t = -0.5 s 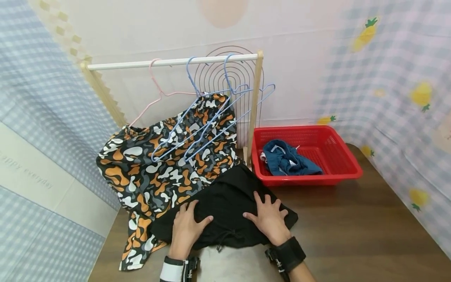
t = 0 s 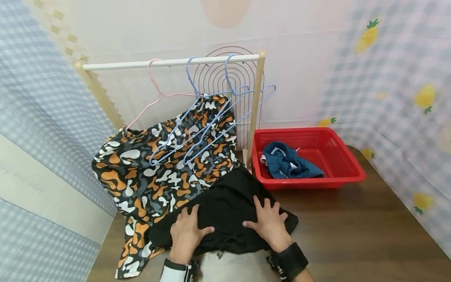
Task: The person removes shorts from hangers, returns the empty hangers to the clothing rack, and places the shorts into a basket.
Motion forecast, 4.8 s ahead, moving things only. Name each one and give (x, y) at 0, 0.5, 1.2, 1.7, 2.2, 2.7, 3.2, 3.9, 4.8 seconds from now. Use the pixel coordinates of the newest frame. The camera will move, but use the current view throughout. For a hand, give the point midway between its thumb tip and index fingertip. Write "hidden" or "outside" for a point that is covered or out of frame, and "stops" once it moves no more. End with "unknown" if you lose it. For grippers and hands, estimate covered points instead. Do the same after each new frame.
left hand: (207, 216) (208, 218) (207, 216) (208, 211) (217, 209) (221, 200) (222, 194) (231, 180) (258, 165)
right hand: (251, 210) (247, 212) (239, 211) (241, 205) (232, 205) (232, 201) (235, 191) (239, 176) (262, 155)

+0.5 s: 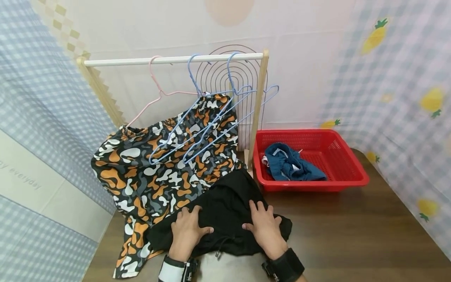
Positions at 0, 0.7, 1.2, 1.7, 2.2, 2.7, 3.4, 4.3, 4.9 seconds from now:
left hand: (208, 218) (207, 216) (208, 212) (217, 210) (222, 201) (222, 195) (232, 180) (260, 166) (278, 152)
right hand: (248, 214) (240, 212) (242, 206) (233, 206) (233, 202) (236, 192) (241, 176) (265, 155) (284, 143)

